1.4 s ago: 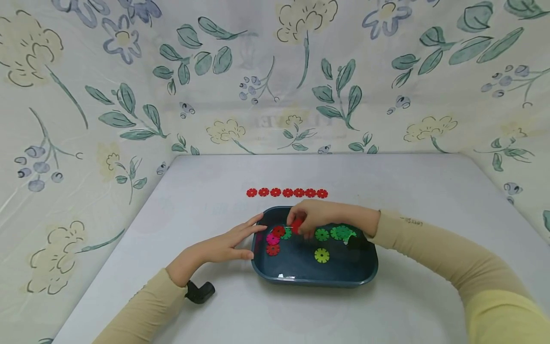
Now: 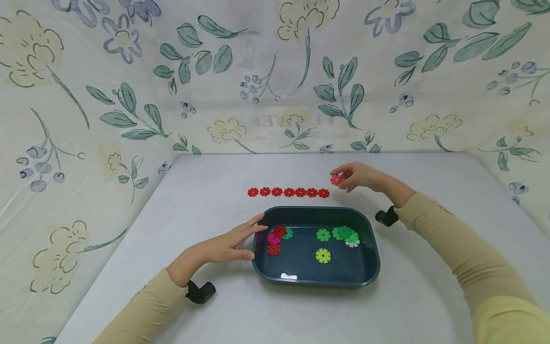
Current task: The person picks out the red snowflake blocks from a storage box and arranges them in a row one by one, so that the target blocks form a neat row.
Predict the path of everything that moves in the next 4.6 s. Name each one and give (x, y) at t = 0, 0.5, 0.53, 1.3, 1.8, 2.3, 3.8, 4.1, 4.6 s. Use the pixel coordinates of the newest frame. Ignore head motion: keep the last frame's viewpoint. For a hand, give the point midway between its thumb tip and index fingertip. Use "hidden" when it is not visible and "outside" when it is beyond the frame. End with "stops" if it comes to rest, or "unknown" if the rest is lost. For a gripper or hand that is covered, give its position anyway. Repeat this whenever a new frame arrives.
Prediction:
red snowflake block: (337, 179) (339, 188) (338, 189) (335, 193) stops
right hand: (329, 181) (331, 189) (331, 190) (329, 194) (331, 185) (323, 175) (266, 253) (266, 257) (268, 259)

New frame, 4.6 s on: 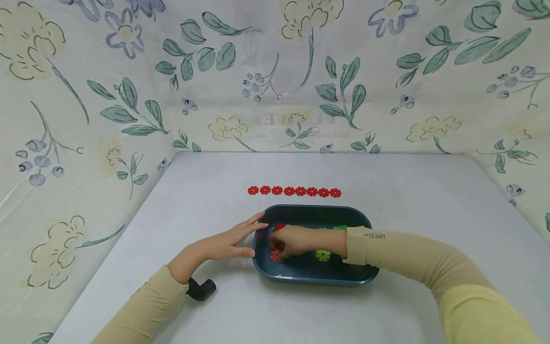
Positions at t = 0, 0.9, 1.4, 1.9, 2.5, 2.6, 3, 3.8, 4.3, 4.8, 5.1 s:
red snowflake block: (276, 255) (275, 252) (275, 244) (286, 214) (320, 179) (326, 177) (343, 176) (349, 192) stops
right hand: (268, 257) (268, 253) (268, 243) (280, 214) (315, 179) (321, 175) (338, 175) (344, 191) (343, 193) (344, 191) (343, 179)

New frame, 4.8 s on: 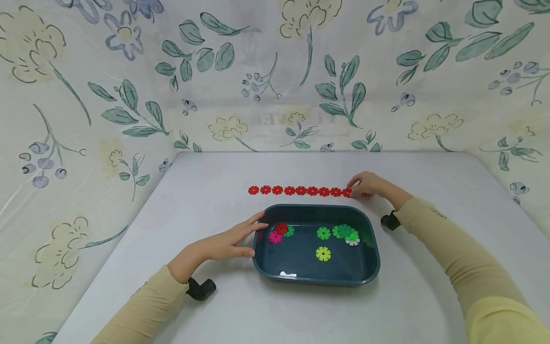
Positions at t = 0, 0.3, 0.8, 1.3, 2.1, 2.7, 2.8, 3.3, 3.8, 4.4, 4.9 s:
red snowflake block: (281, 228) (281, 228) (281, 228) (281, 228) (281, 229) (284, 234) (284, 235) (287, 231) (291, 218) (317, 193) (349, 177)
right hand: (344, 191) (343, 178) (319, 181) (293, 221) (277, 231) (276, 239) (277, 240) (279, 236) (284, 222) (308, 196) (341, 181)

